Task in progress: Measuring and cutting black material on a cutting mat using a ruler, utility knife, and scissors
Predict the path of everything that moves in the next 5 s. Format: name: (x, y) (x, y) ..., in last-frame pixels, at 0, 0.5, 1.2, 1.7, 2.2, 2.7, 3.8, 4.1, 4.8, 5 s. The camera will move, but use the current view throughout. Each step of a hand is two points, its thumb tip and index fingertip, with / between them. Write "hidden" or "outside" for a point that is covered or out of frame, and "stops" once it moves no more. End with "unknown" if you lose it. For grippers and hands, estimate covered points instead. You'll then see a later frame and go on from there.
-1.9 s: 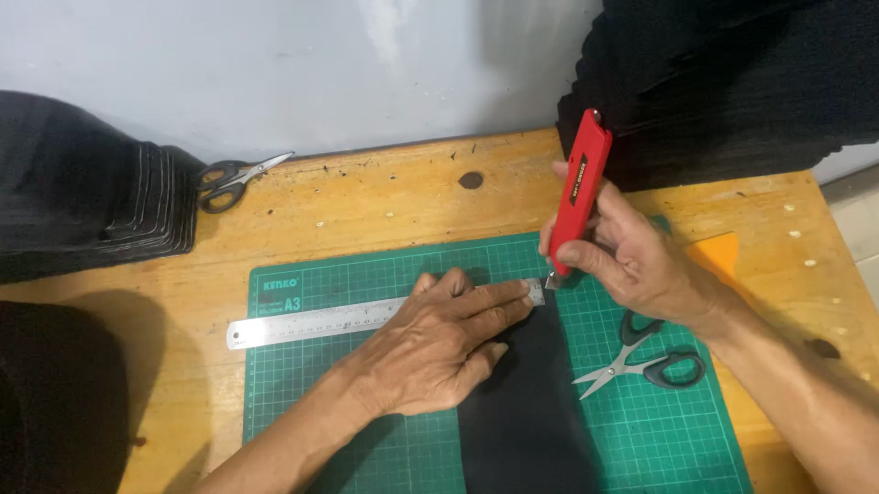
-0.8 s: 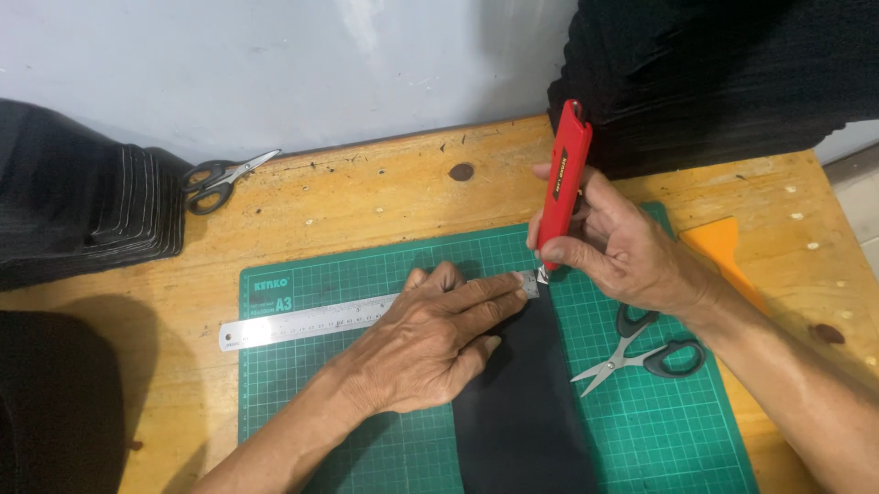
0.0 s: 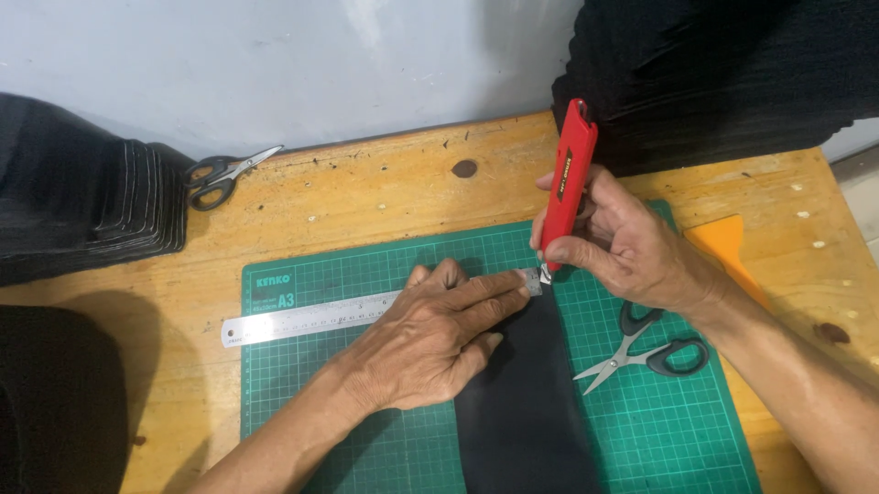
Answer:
red utility knife: (567, 185) (558, 188) (544, 184) (542, 177) (558, 202) (587, 227) stops
steel ruler: (380, 307) (380, 308) (379, 308) (377, 310) (378, 310) (377, 308) (381, 304) (376, 312) (384, 320) (423, 334)
left hand: (497, 334)/(528, 293) (495, 336)/(528, 294) (490, 342)/(530, 292) (490, 347)/(528, 295) (488, 342)/(528, 294) (487, 342)/(526, 292) (432, 324)/(437, 292) (414, 317)/(407, 292) (381, 277)/(371, 258) (424, 282)/(418, 273)
right hand: (551, 250)/(540, 188) (542, 252)/(537, 198) (530, 254)/(524, 195) (527, 243)/(523, 188) (575, 234)/(577, 204) (545, 286)/(541, 260) (599, 419)/(621, 404) (557, 426)/(581, 392) (556, 375)/(553, 360) (553, 369)/(550, 354)

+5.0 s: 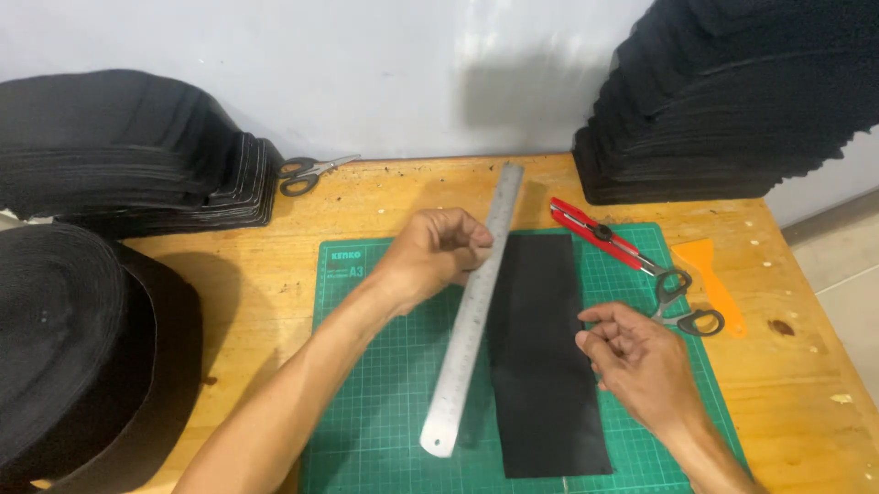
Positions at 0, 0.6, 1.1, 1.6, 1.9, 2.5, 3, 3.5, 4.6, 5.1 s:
steel ruler: (475, 305) (547, 348) (541, 345) (547, 345) (547, 350) (550, 350) (554, 347) (556, 348) (559, 354) (559, 355)
left hand: (486, 256)/(485, 247) (562, 333)/(523, 291) (487, 266)/(492, 237) (547, 314)/(547, 271) (566, 353)/(551, 272) (567, 412)/(555, 280) (576, 410)/(559, 278) (584, 409)/(563, 288) (581, 414)/(557, 284) (579, 415)/(557, 280)
right hand: (580, 335)/(577, 325) (585, 378)/(591, 356) (572, 380)/(574, 359) (580, 381)/(560, 361) (585, 398)/(573, 369) (617, 470)/(615, 440) (612, 455)/(606, 452) (602, 448)/(603, 450) (567, 238)/(561, 232) (556, 247)/(556, 233)

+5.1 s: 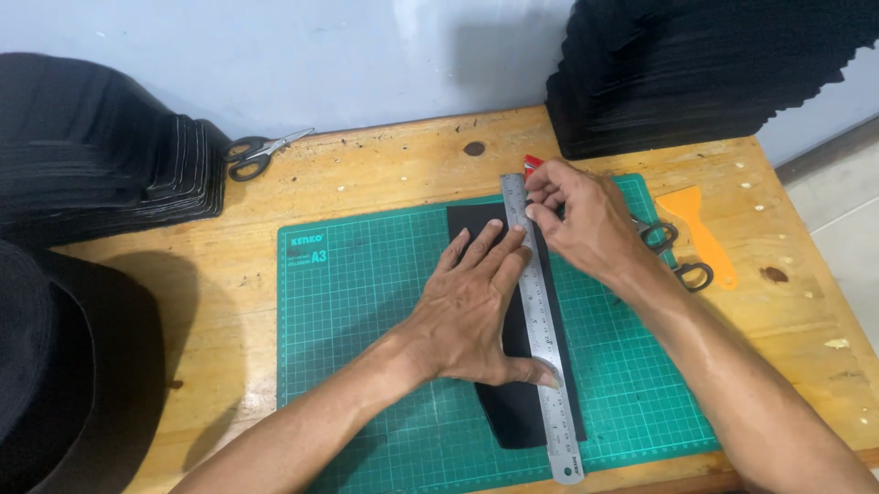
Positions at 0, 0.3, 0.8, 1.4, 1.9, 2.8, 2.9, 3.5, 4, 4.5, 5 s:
left hand: (557, 388)/(530, 246) (556, 379)/(532, 248) (554, 382)/(534, 248) (550, 382)/(532, 255) (556, 378)/(533, 272) (555, 384)/(531, 273) (553, 384)/(533, 272) (550, 372)/(531, 268) stops
right hand: (528, 209)/(526, 194) (535, 202)/(525, 199) (533, 207)/(525, 199) (575, 351)/(582, 365) (596, 431)/(593, 441) (582, 368)/(567, 357) (578, 332)/(563, 299) (542, 331)/(547, 307) (537, 204)/(528, 192) (539, 217)/(528, 198) (531, 207)/(517, 193)

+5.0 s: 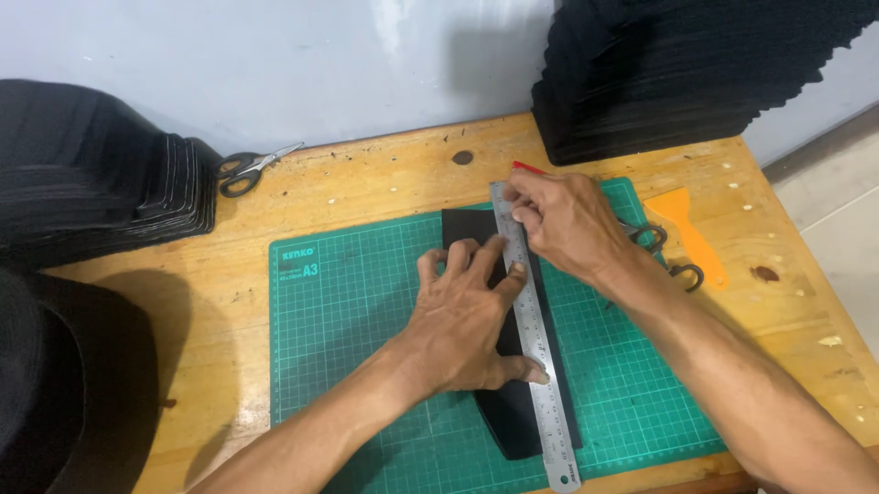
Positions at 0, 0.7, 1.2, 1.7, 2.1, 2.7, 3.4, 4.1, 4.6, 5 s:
red utility knife: (527, 169) (527, 169) (527, 169) (527, 169) (527, 169) (527, 169) (527, 169) (555, 187) (658, 218) (609, 259)
left hand: (540, 376)/(518, 275) (538, 379)/(519, 273) (541, 395)/(522, 270) (543, 393)/(520, 276) (541, 391)/(520, 280) (541, 384)/(521, 278) (546, 388)/(522, 277) (544, 387)/(519, 277) (553, 396)/(513, 292) (555, 400)/(515, 291)
right hand: (519, 214)/(505, 200) (521, 233)/(516, 221) (588, 447)/(576, 442) (607, 434)/(585, 442) (584, 444)/(578, 442) (580, 447)/(566, 436) (527, 202)/(520, 192) (561, 211)/(562, 179) (614, 216)/(609, 198) (562, 254)/(575, 221)

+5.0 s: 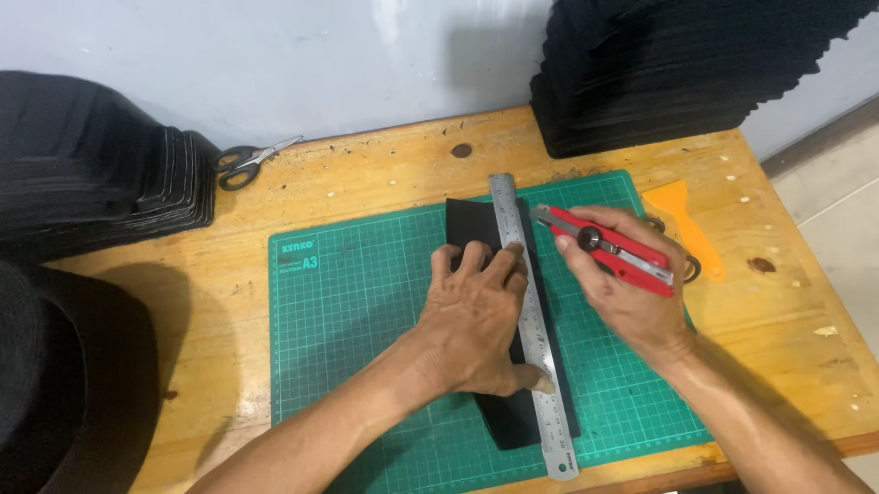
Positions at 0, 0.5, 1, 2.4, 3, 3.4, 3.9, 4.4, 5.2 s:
red utility knife: (604, 247) (578, 252) (574, 251) (567, 255) (564, 262) (568, 278) (573, 302) (586, 336) (595, 377)
right hand: (559, 245)/(572, 212) (539, 248)/(550, 216) (536, 243)/(547, 214) (531, 250)/(542, 217) (531, 257)/(539, 221) (534, 270)/(542, 235) (537, 294)/(545, 258) (547, 325)/(557, 287) (553, 358)/(566, 323)

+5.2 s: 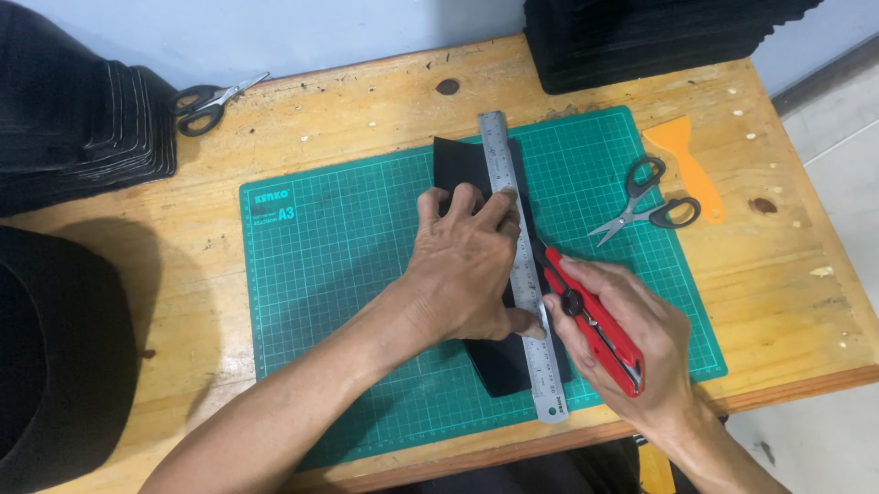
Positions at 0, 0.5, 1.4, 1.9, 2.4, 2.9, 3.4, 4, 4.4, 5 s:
red utility knife: (591, 318) (599, 346) (607, 386) (615, 416) (619, 442) (616, 464) (636, 267) (582, 179) (576, 185) (565, 192)
right hand: (546, 301)/(561, 264) (553, 327)/(572, 289) (566, 364)/(576, 326) (576, 381)/(582, 348) (583, 413)/(581, 376) (595, 447)/(591, 401) (586, 254)/(616, 209) (543, 169)/(556, 143) (535, 181)/(550, 145) (526, 191)/(542, 149)

